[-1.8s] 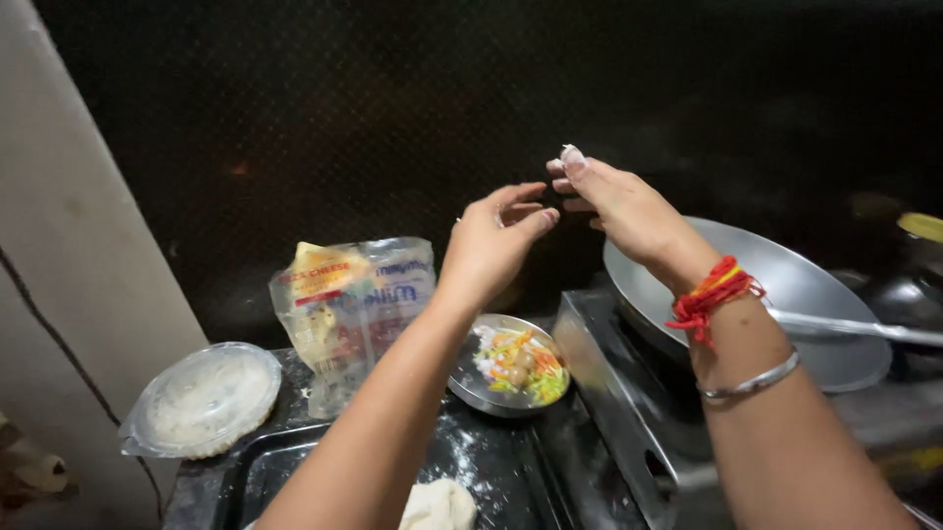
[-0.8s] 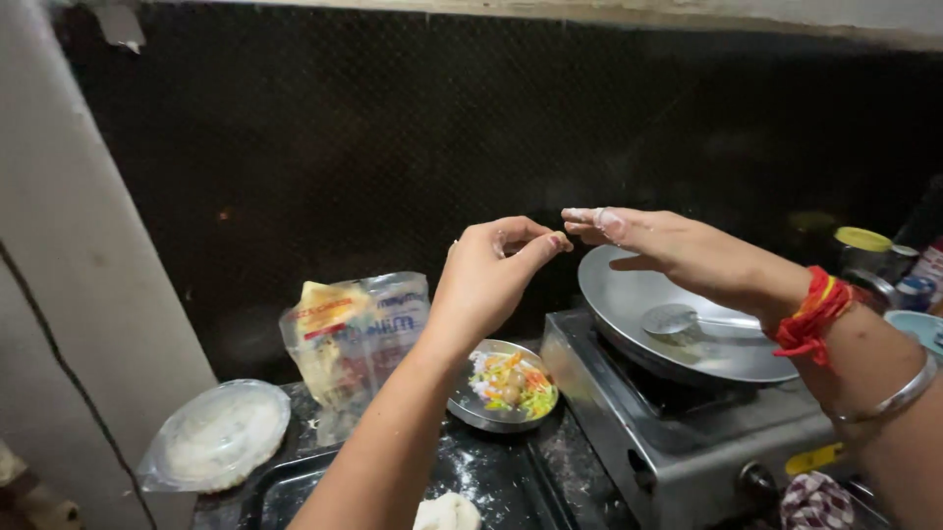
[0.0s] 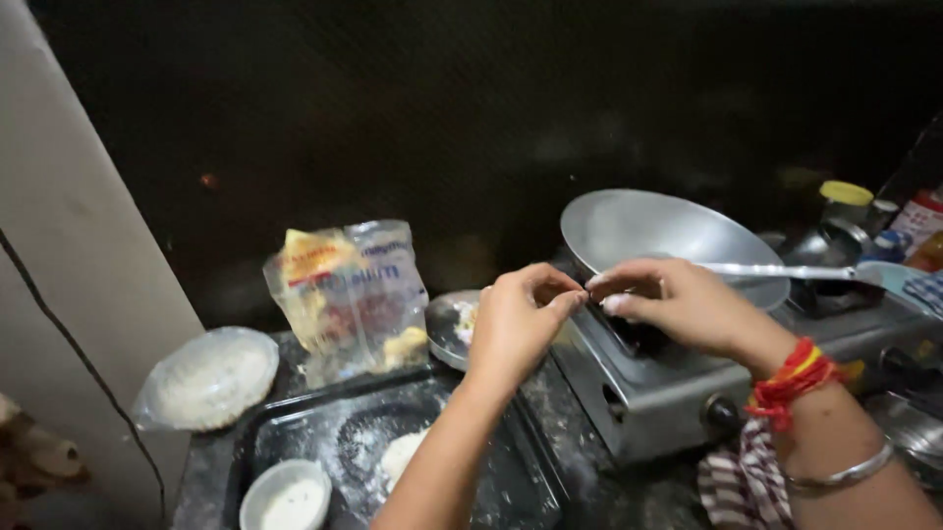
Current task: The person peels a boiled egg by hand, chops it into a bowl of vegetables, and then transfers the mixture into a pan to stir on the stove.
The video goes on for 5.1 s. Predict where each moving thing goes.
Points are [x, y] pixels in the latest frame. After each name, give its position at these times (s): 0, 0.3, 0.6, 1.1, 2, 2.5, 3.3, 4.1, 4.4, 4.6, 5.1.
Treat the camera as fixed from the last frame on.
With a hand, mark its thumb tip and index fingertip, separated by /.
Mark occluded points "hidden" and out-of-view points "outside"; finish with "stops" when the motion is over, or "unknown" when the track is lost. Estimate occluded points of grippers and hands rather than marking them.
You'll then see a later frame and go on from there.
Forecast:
teal-handled knife: hidden outside outside outside [598, 381] [515, 275] [513, 305] [494, 284] [488, 293] [489, 288] [513, 334]
checkered cloth: [743, 483] [743, 483] [743, 483] [942, 499] [798, 465] hidden hidden hidden hidden hidden hidden
small tan boiled egg or potato: [493, 339] [493, 339] [493, 339] [493, 339] [493, 339] [493, 339] [493, 345] [486, 297] [485, 308] [489, 301] [473, 304]
left hand: [575, 298]/[570, 291] [662, 426]/[668, 414] [712, 490]/[713, 478] [754, 526]/[707, 488] outside/[534, 524] [468, 316]/[458, 313] [493, 351]/[487, 340] [485, 307]/[491, 299] [484, 317]/[487, 310] [486, 312]/[491, 304] [458, 312]/[470, 309]
right hand: [608, 308]/[589, 290] [676, 445]/[664, 433] [715, 496]/[695, 478] [740, 485]/[728, 471] [575, 479]/outside [518, 267]/[503, 280] [507, 291]/[492, 292] [494, 292]/[493, 275] [495, 301]/[495, 287] [497, 297]/[498, 288] [503, 314]/[502, 305]

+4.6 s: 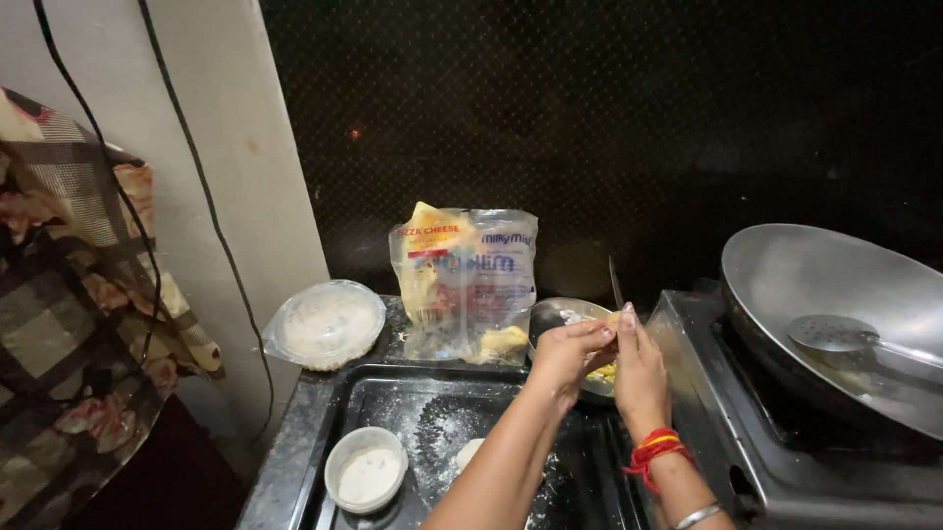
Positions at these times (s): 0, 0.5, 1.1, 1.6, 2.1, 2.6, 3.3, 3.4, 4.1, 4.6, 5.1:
teal-handled knife: [619, 306] [630, 361] [617, 309] [607, 309] [614, 344] [616, 367] [619, 378] [618, 380] [610, 336] stops
small tan boiled egg or potato: [614, 321] [595, 320] [607, 324] [604, 330] [597, 337] [603, 343] [609, 342] [610, 341] [604, 350] stops
left hand: [607, 331]/[614, 323] [574, 321]/[588, 321] [597, 327]/[605, 323] [597, 331]/[605, 328] [596, 325]/[596, 329] [592, 338]/[602, 339] [594, 336]/[601, 339] [595, 337]/[602, 339] [595, 343]/[598, 344] [597, 347]/[600, 348] [596, 351]/[600, 348]
right hand: [627, 320]/[628, 307] [625, 336]/[624, 325] [611, 326]/[618, 312] [608, 322]/[610, 317] [595, 345]/[598, 306] [616, 338]/[602, 335] [626, 341]/[616, 320] [624, 341]/[617, 324] [613, 344]/[606, 337] stops

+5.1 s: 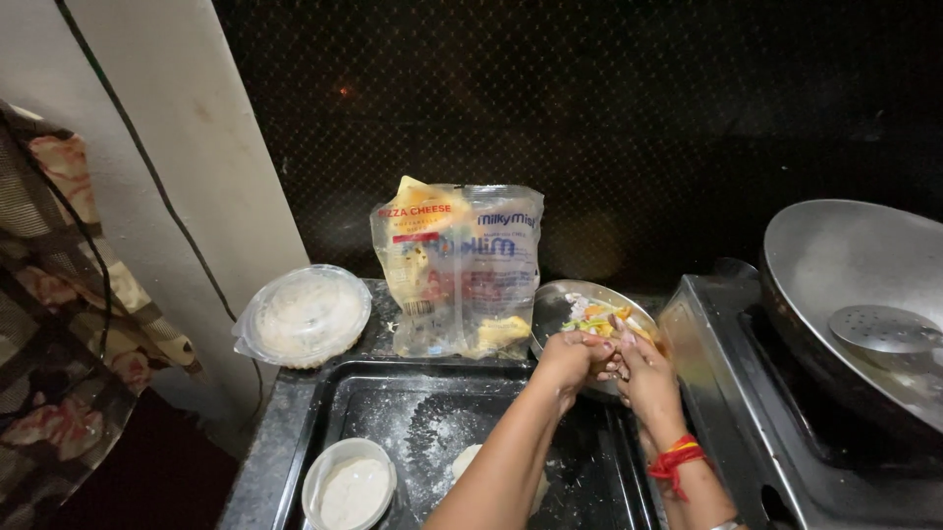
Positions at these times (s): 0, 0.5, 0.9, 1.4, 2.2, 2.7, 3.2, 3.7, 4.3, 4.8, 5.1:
teal-handled knife: [617, 330] [618, 329] [619, 329] [627, 392] [608, 347] [619, 347] [631, 381] [636, 388] [629, 389] stops
small tan boiled egg or potato: [611, 346] [612, 348] [611, 352] [610, 353] [592, 354] [598, 356] [612, 351] stops
left hand: [607, 345]/[611, 342] [604, 347]/[611, 347] [606, 345]/[608, 349] [598, 341]/[605, 343] [587, 344]/[599, 340] [595, 358]/[589, 351] [607, 354]/[607, 346] stops
right hand: [624, 338]/[612, 330] [621, 339]/[623, 326] [623, 339]/[626, 325] [636, 336]/[609, 329] [622, 359]/[622, 338] [621, 364]/[625, 329] [628, 343]/[610, 349] [621, 341]/[604, 348] [621, 345]/[608, 334] [620, 346]/[606, 338] [623, 343]/[606, 326]

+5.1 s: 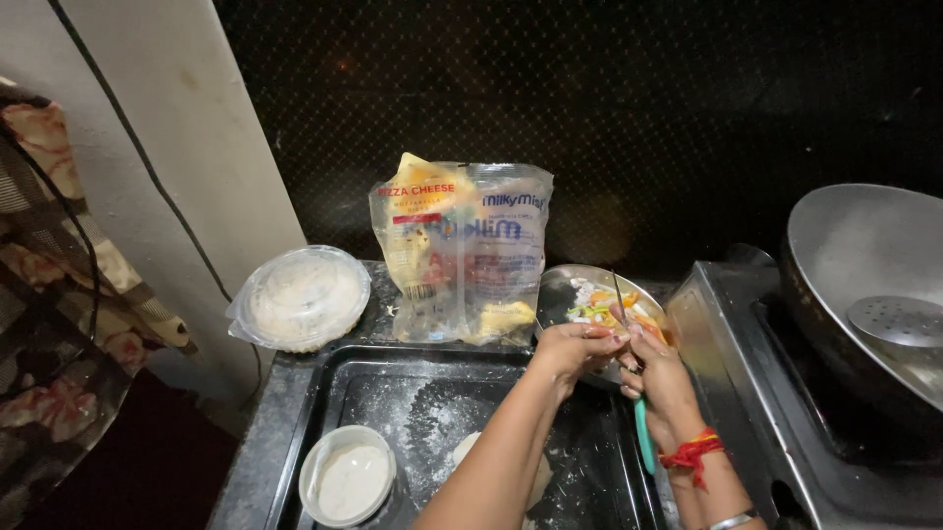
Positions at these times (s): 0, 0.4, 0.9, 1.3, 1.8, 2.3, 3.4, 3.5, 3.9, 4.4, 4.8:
teal-handled knife: [634, 374] [627, 361] [624, 355] [627, 378] [620, 319] [619, 321] [722, 285] [723, 281] [697, 281] [678, 308] [666, 287]
small tan boiled egg or potato: hidden hidden hidden hidden hidden hidden hidden hidden [622, 326] [633, 315] [639, 275]
left hand: [616, 339]/[611, 334] [616, 336]/[609, 334] [618, 335]/[605, 330] [613, 331]/[611, 326] [610, 337]/[610, 335] [610, 341]/[609, 331] [615, 274]/[620, 260] [621, 278]/[624, 264] [617, 319]/[626, 314] [628, 323]/[631, 301] [626, 276]/[632, 272]
right hand: [634, 333]/[615, 314] [632, 331]/[610, 331] [631, 335]/[615, 332] [633, 333]/[615, 318] [622, 330]/[628, 317] [623, 332]/[628, 318] [699, 221]/[670, 253] [688, 226]/[671, 249] [663, 248]/[658, 273] [661, 284]/[653, 292] [651, 289]/[671, 261]

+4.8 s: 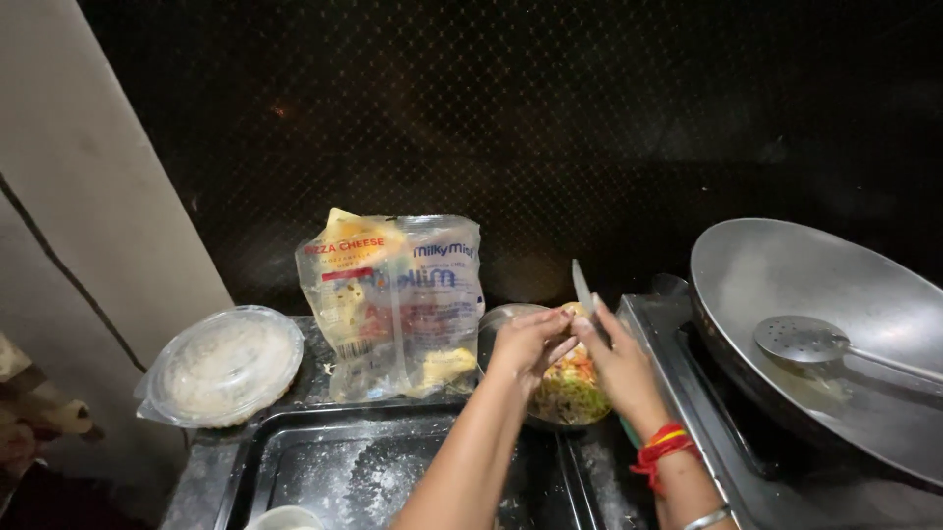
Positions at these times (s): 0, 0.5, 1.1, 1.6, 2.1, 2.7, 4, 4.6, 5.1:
teal-handled knife: [597, 324] [575, 315] [549, 340] [581, 393] [582, 413] [578, 405] [559, 350] [566, 356] [566, 357]
small tan boiled egg or potato: [573, 314] [568, 335] [552, 352] [557, 366] [564, 365] [563, 364] [561, 366] [560, 374] [563, 376]
left hand: [561, 316]/[566, 312] [559, 338]/[567, 334] [546, 345]/[557, 352] [547, 366]/[554, 361] [551, 366]/[556, 363] [554, 367]/[559, 362] [554, 371]/[558, 367] [553, 379]/[552, 374] [558, 378]/[560, 367]
right hand: [583, 328]/[599, 299] [572, 333]/[580, 312] [551, 364]/[558, 328] [570, 363]/[563, 345] [580, 367]/[558, 348] [574, 361]/[556, 358] [569, 365]/[557, 348] [566, 371]/[571, 354] [573, 372]/[574, 358]

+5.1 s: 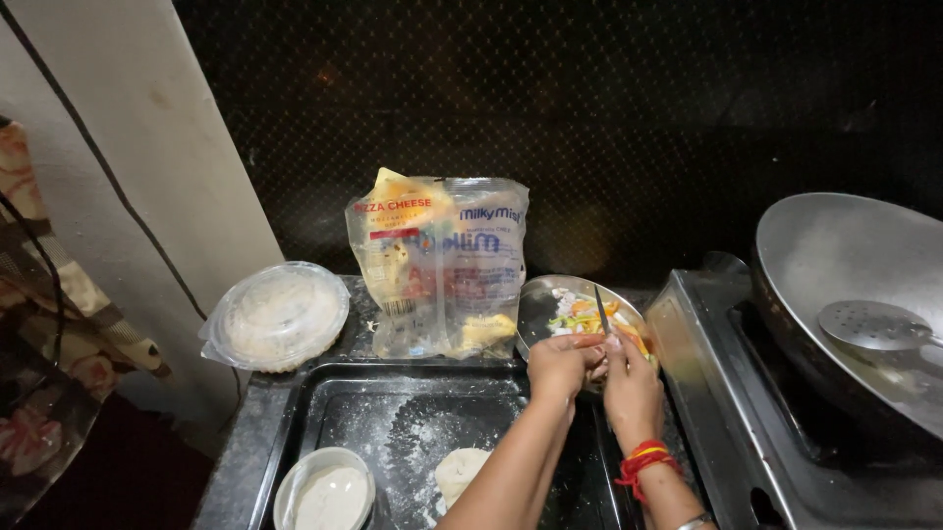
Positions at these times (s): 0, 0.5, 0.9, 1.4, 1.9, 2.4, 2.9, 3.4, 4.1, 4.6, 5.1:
teal-handled knife: [607, 328] [621, 377] [625, 384] [620, 332] [615, 329] [611, 328] [610, 328] [606, 328] [598, 333] [615, 344] [641, 357]
left hand: [598, 349]/[600, 338] [589, 350]/[596, 337] [582, 344]/[599, 333] [604, 343]/[602, 330] [598, 342]/[600, 328] [601, 336]/[591, 326] [603, 337]/[581, 323] [599, 343]/[574, 318] [588, 343]/[573, 325] [592, 332]/[578, 316] [590, 356]/[597, 328]
right hand: [614, 344]/[615, 330] [627, 340]/[607, 344] [633, 345]/[609, 336] [618, 344]/[620, 333] [615, 340]/[615, 331] [612, 343]/[620, 325] [615, 340]/[616, 325] [612, 342]/[615, 323] [605, 342]/[606, 333] [625, 329]/[614, 331] [630, 373]/[645, 349]

